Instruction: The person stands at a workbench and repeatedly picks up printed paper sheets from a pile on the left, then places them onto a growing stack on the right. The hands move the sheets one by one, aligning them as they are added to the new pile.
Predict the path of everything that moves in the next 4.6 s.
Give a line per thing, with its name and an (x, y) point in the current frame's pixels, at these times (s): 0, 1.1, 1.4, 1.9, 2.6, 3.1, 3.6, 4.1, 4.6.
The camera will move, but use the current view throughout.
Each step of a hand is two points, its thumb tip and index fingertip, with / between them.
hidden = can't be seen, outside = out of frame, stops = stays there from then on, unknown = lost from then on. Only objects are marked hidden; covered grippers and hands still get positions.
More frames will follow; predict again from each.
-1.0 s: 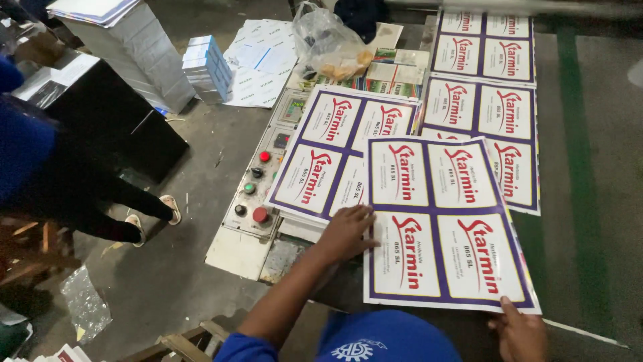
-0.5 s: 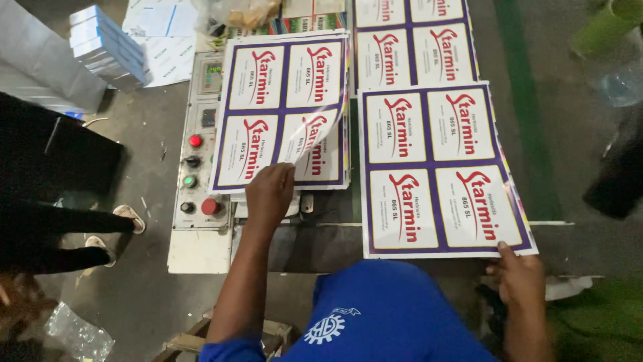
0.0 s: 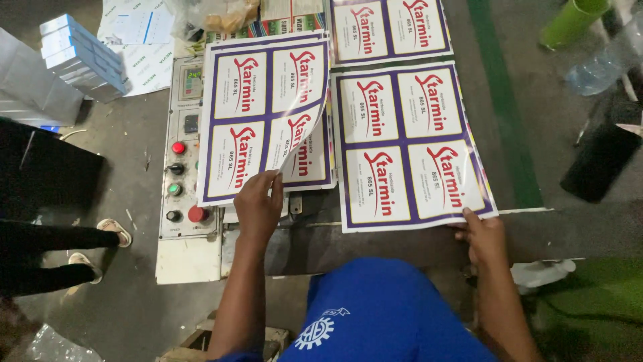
purple-bordered Starmin label sheet: (409, 144) (406, 45) (406, 45) (406, 45) (406, 45) (406, 45) hidden hidden hidden
purple-bordered Starmin label sheet: (265, 118) (349, 145) (404, 147) (427, 156) (400, 35) stops
purple-bordered Starmin label sheet: hidden (263, 111) (263, 111) (265, 110) (274, 116) (324, 161) (397, 151) (427, 158) (412, 142)
left hand: (279, 176)/(276, 174) (351, 214)/(350, 200) (307, 203)/(299, 176) (288, 183)/(289, 181) (293, 184)/(291, 179) (389, 232)/(386, 217) (301, 194)/(291, 168) (282, 171)/(279, 170) (269, 164)/(266, 163)
right hand: (466, 211)/(468, 201) (414, 212)/(408, 208) (470, 221)/(466, 215) (491, 235)/(488, 229) (464, 208)/(459, 202) (393, 216)/(387, 213) (460, 221)/(456, 215) (487, 238)/(483, 232) (455, 213)/(453, 209)

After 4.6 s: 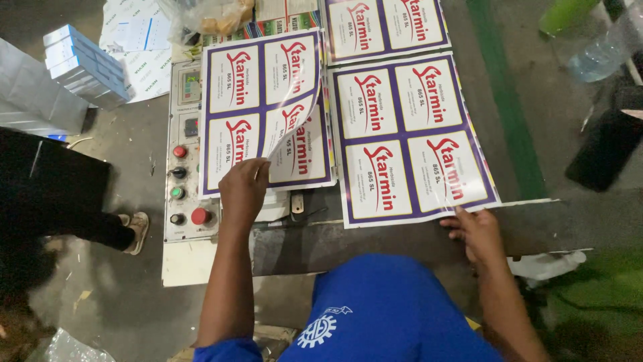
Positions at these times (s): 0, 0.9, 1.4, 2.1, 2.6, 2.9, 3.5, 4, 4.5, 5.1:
purple-bordered Starmin label sheet: (408, 138) (383, 13) (383, 13) (383, 13) (383, 13) (383, 13) hidden hidden hidden hidden
purple-bordered Starmin label sheet: (261, 110) (332, 149) (405, 143) (416, 146) (380, 33) stops
purple-bordered Starmin label sheet: hidden (255, 107) (255, 107) (260, 107) (261, 108) (296, 126) (375, 136) (417, 145) (408, 142) (397, 100)
purple-bordered Starmin label sheet: hidden hidden hidden hidden hidden hidden (288, 136) (262, 123) (256, 126) (276, 143)
left hand: (267, 165)/(264, 163) (388, 233)/(385, 219) (303, 195)/(296, 171) (274, 164)/(265, 169) (244, 160)/(242, 157) (353, 205)/(356, 190) (349, 206)/(339, 190) (310, 217)/(294, 185) (289, 189)/(287, 185) (317, 198)/(315, 194)
right hand: (457, 208)/(455, 204) (393, 217)/(388, 212) (466, 218)/(462, 212) (473, 228)/(469, 223) (465, 202)/(462, 194) (418, 209)/(412, 199) (433, 205)/(432, 197) (482, 218)/(479, 211) (469, 211)/(465, 207) (436, 210)/(431, 201)

